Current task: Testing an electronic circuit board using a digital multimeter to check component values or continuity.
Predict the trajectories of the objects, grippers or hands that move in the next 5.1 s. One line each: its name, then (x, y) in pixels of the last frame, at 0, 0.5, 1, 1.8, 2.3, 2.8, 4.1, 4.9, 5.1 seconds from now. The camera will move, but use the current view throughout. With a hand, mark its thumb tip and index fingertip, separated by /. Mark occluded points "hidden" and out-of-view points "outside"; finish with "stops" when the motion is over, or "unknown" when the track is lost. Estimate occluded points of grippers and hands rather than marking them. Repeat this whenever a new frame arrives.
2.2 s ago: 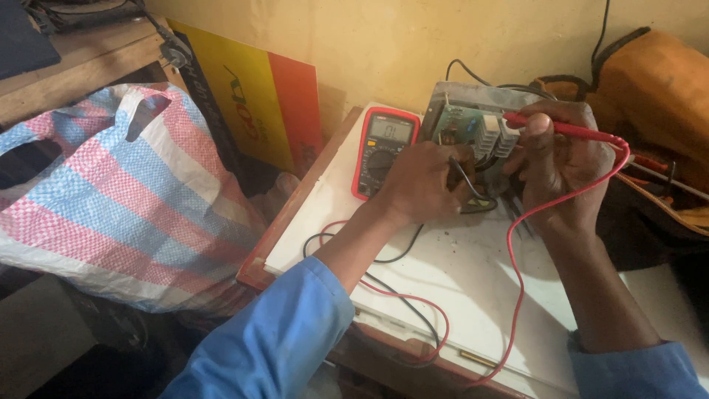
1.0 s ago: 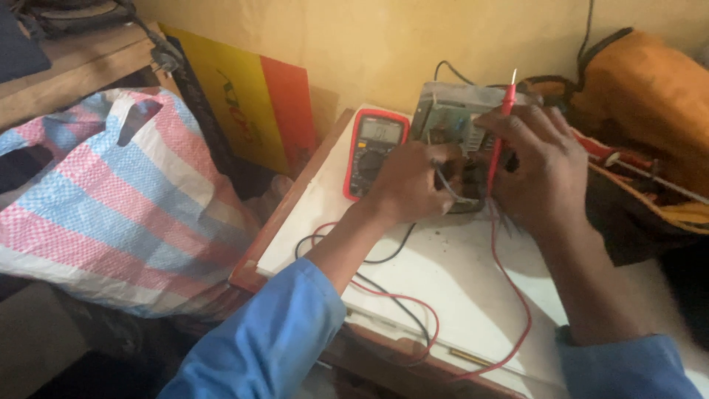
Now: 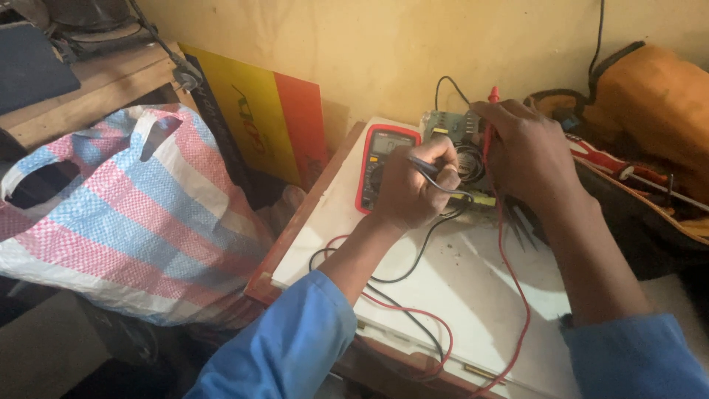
red multimeter probe: (489, 124) (469, 125) (517, 152) (502, 192) (519, 199) (547, 198) (525, 207) stops
black multimeter probe: (422, 166) (417, 162) (435, 149) (444, 146) (441, 153) (443, 167) (456, 193) (453, 205) (451, 208)
left hand: (454, 169)/(445, 178) (450, 172)/(447, 180) (477, 158)/(471, 166) (467, 152)/(463, 173) (474, 157)/(468, 171) (470, 173)/(461, 184) (476, 197)/(457, 207) (471, 205)/(451, 214) (465, 207)/(451, 214)
right hand: (497, 138)/(476, 109) (480, 133)/(459, 119) (491, 147)/(478, 126) (475, 206)/(473, 195) (493, 200)/(485, 192) (523, 187)/(498, 193) (498, 200)/(490, 197) stops

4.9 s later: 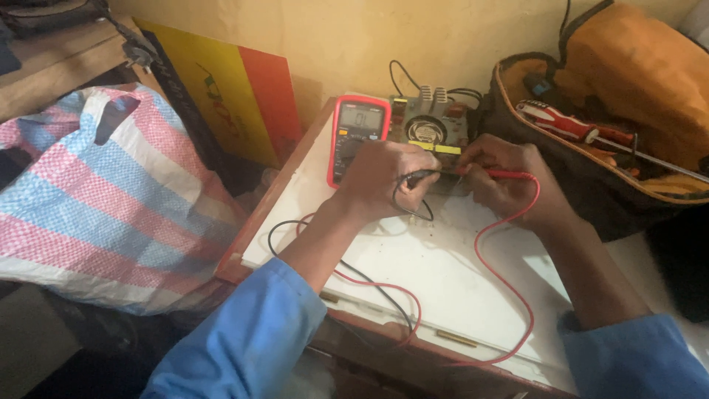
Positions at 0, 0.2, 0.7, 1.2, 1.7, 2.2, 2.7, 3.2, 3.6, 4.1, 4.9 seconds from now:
red multimeter probe: (492, 173) (493, 175) (486, 184) (491, 184) (498, 183) (493, 182) (481, 189) (485, 190) (487, 184) (488, 186) (476, 104)
black multimeter probe: (421, 175) (420, 179) (422, 183) (419, 185) (417, 183) (419, 184) (422, 187) (424, 189) (425, 188) (428, 189) (431, 189)
left hand: (439, 174)/(420, 184) (434, 177)/(420, 185) (434, 179)/(426, 182) (430, 181)/(434, 175) (431, 183)/(432, 174) (429, 183)/(434, 172) (434, 180)/(440, 172) (425, 174)/(454, 151) (436, 178)/(453, 155) (440, 182)/(455, 158) (442, 188)/(451, 157)
right hand: (469, 166)/(461, 164) (468, 169)/(461, 168) (460, 169)/(455, 168) (466, 173)/(463, 165) (470, 175)/(466, 166) (468, 177)/(464, 168) (461, 177)/(452, 171) (455, 172)/(442, 169) (462, 175)/(460, 166) (461, 176)/(462, 168) (457, 111)/(458, 114)

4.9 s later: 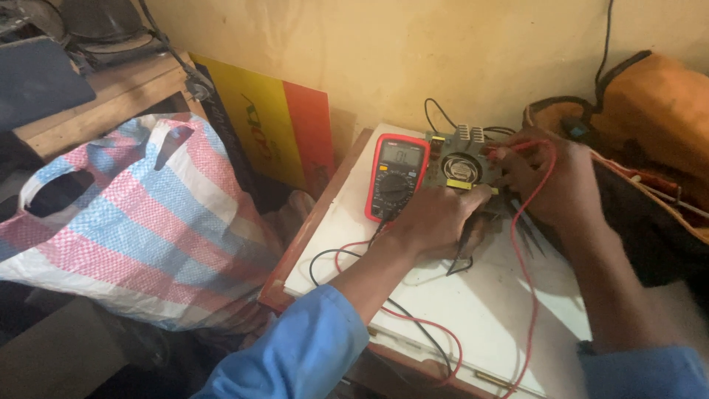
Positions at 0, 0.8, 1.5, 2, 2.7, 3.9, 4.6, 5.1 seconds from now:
left hand: (480, 227)/(489, 197) (471, 223)/(481, 203) (470, 223)/(479, 202) (475, 224)/(484, 203) (464, 224)/(472, 206) (475, 218)/(480, 193) (482, 225)/(485, 197) (465, 208)/(477, 190)
right hand: (496, 154)/(497, 156) (505, 158)/(493, 153) (509, 160)/(502, 161) (515, 158)/(506, 162) (511, 160)/(498, 160) (505, 156)/(498, 151) stops

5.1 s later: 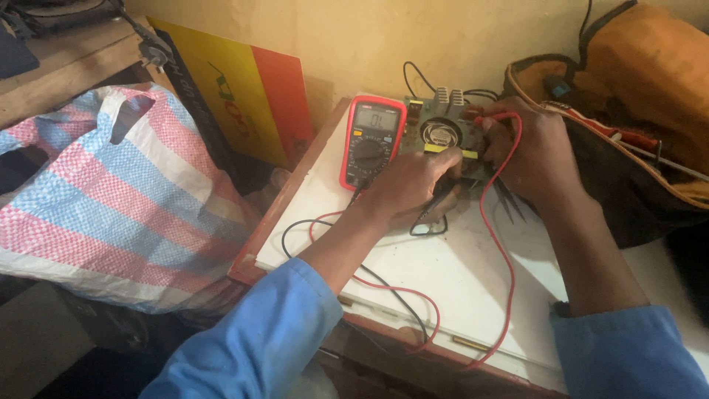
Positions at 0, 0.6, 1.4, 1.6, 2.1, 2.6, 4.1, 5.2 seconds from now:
red multimeter probe: (493, 117) (498, 115) (502, 120) (502, 118) (500, 120) (460, 124) (459, 124) (450, 126)
left hand: (446, 176)/(457, 157) (464, 187)/(453, 174) (431, 174)/(455, 164) (460, 185)/(456, 167) (457, 183)/(452, 167) (436, 178)/(455, 168) (447, 182)/(454, 170) (433, 175)/(450, 169)
right hand: (486, 116)/(480, 109) (493, 118)/(486, 123) (499, 126)/(489, 130) (498, 123)/(489, 129) (498, 124)/(490, 130) (456, 126)/(448, 125) (458, 125)/(451, 125) (446, 127)/(434, 133)

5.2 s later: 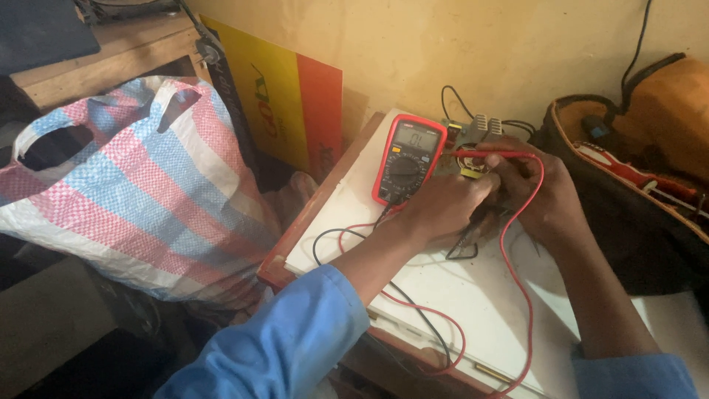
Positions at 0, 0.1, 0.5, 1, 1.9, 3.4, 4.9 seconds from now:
black multimeter probe: (473, 222) (474, 222) (473, 221) (450, 201) hidden hidden hidden
left hand: (463, 198)/(481, 195) (465, 199)/(484, 195) (472, 199)/(493, 190) (462, 180)/(460, 179) (452, 193)/(451, 164) stops
right hand: (487, 155)/(473, 158) (490, 156)/(477, 151) (482, 160)/(471, 149) (481, 152)/(474, 139) (486, 147)/(479, 138) (486, 152)/(476, 141) (487, 154)/(477, 143)

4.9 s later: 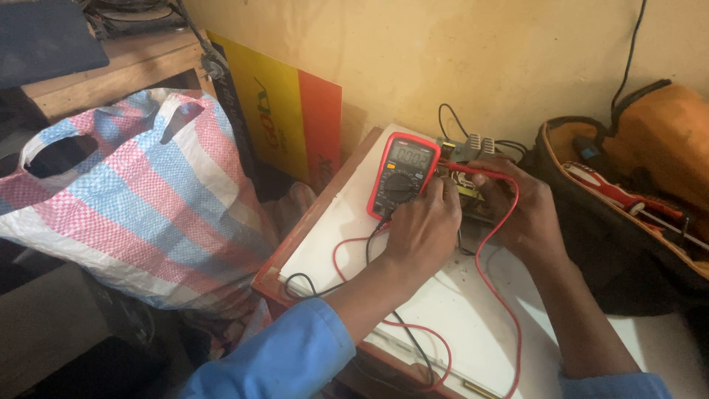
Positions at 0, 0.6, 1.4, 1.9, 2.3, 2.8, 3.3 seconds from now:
red multimeter probe: (474, 171) (498, 163) (499, 166) (486, 172) (486, 169) (487, 169) (482, 172)
black multimeter probe: hidden (466, 237) (466, 234) (467, 232) (457, 220) (449, 215) (446, 209)
left hand: (445, 208)/(443, 181) (466, 218)/(459, 208) (482, 244)/(477, 246) (466, 220)/(462, 218) (458, 201)/(453, 206) (451, 201)/(450, 204) (448, 197)/(444, 193)
right hand: (478, 171)/(469, 160) (498, 159)/(491, 152) (495, 161)/(490, 157) (484, 172)/(481, 157) (484, 171)/(480, 155) (484, 171)/(482, 157) (479, 176)/(476, 167)

